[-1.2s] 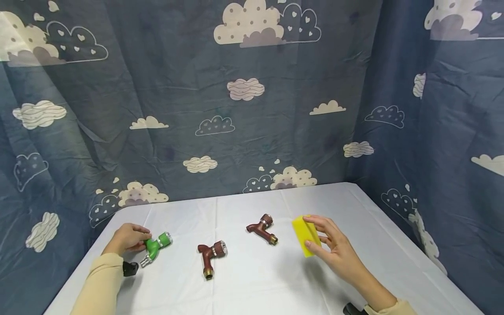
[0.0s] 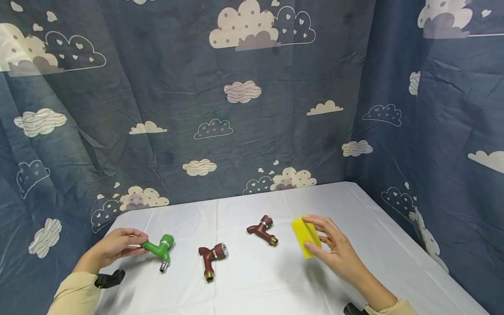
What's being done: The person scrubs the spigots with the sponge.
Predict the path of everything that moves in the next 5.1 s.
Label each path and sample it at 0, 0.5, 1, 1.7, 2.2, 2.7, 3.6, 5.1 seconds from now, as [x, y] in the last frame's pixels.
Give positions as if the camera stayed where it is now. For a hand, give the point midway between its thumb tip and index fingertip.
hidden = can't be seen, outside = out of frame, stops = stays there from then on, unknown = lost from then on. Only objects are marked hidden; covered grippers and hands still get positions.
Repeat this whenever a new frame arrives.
green spigot: [161, 250] [175, 227] [215, 223] [244, 207] [235, 206] [230, 205] [238, 208] [244, 261]
yellow sponge: [306, 237] [303, 234] [274, 229] [251, 225] [253, 231] [253, 228] [263, 217] [264, 233]
left hand: [158, 239] [168, 222] [206, 223] [243, 232] [229, 222] [219, 219] [227, 224] [227, 262]
right hand: [310, 229] [306, 226] [277, 230] [251, 232] [254, 240] [255, 238] [270, 217] [266, 223]

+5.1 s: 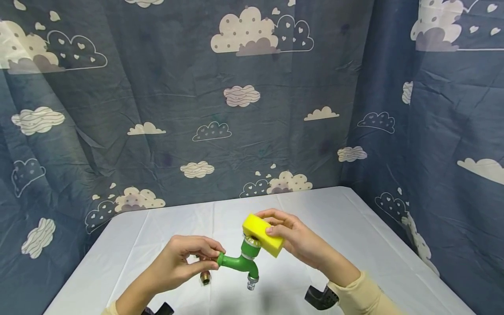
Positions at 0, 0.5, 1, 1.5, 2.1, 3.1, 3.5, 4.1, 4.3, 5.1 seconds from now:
green spigot: [243, 262] [241, 259] [235, 213] [220, 203] [225, 202] [233, 208] [235, 213] [231, 220] [230, 223] [228, 226]
yellow sponge: [263, 234] [251, 240] [245, 231] [256, 223] [257, 224] [258, 219] [263, 216] [263, 220] [261, 223] [252, 245]
left hand: [226, 263] [234, 256] [227, 231] [208, 218] [217, 220] [236, 228] [236, 233] [230, 237] [227, 238] [216, 226]
right hand: [265, 224] [251, 248] [245, 240] [259, 231] [264, 216] [271, 207] [276, 203] [272, 211] [270, 213] [260, 231]

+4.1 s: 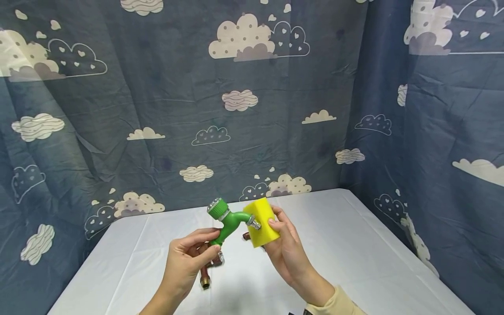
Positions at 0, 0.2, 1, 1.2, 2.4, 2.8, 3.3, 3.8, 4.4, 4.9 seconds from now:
green spigot: [230, 222] [229, 225] [227, 229] [233, 236] [237, 286] [240, 278] [241, 242] [242, 211] [230, 212] [224, 208]
yellow sponge: [261, 222] [260, 226] [251, 247] [249, 251] [251, 260] [251, 253] [243, 237] [245, 231] [248, 230] [259, 222]
left hand: [229, 240] [226, 240] [215, 229] [218, 230] [238, 256] [241, 254] [236, 243] [234, 232] [220, 226] [213, 224]
right hand: [271, 213] [269, 215] [259, 233] [256, 235] [253, 251] [251, 248] [246, 244] [248, 238] [255, 239] [265, 229]

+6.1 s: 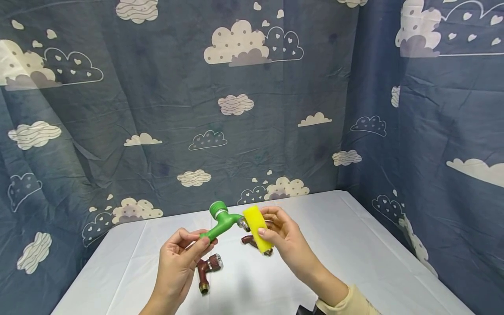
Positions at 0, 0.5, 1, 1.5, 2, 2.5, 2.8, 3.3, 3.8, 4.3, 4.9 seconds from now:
green spigot: [224, 221] [224, 228] [232, 242] [228, 245] [233, 256] [229, 271] [228, 273] [224, 272] [225, 274] [230, 266] [225, 262]
yellow sponge: [258, 229] [261, 234] [260, 249] [258, 250] [261, 247] [252, 250] [251, 250] [246, 248] [243, 249] [246, 240] [246, 239]
left hand: [213, 238] [211, 242] [215, 236] [213, 233] [221, 239] [227, 241] [228, 243] [232, 238] [235, 242] [241, 246] [239, 259]
right hand: [263, 220] [264, 222] [263, 234] [262, 235] [262, 232] [257, 240] [255, 240] [253, 241] [251, 249] stops

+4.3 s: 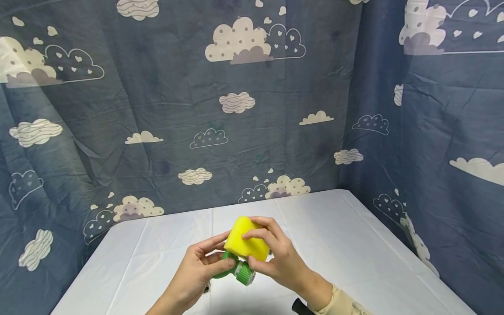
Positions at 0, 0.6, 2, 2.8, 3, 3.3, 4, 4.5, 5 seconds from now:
green spigot: [232, 266] [227, 262] [175, 239] [151, 260] [147, 265] stops
yellow sponge: [247, 239] [248, 238] [271, 242] [302, 239] [307, 239] [310, 238] [316, 237] [322, 234] [323, 233]
left hand: [242, 245] [240, 257] [185, 236] [160, 254] [156, 260] [155, 264] [174, 235] [221, 220] [250, 226]
right hand: [253, 245] [253, 244] [276, 235] [308, 230] [313, 230] [317, 230] [324, 225] [330, 220] [332, 218]

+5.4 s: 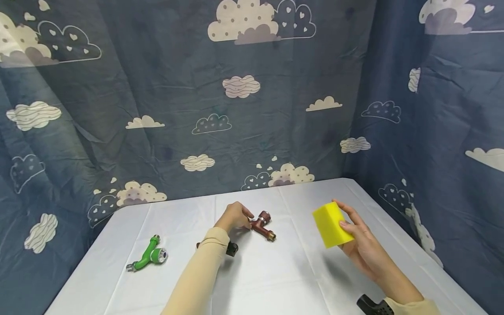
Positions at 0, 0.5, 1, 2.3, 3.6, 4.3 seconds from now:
yellow sponge: [332, 224] [331, 225] [331, 226] [305, 222] [270, 215] [264, 206]
brown spigot: [260, 225] [260, 226] [264, 226] [262, 215] [240, 215] [225, 226]
left hand: [258, 222] [259, 224] [263, 224] [266, 212] [243, 205] [230, 208]
right hand: [341, 210] [340, 211] [339, 212] [307, 214] [270, 222] [271, 200]

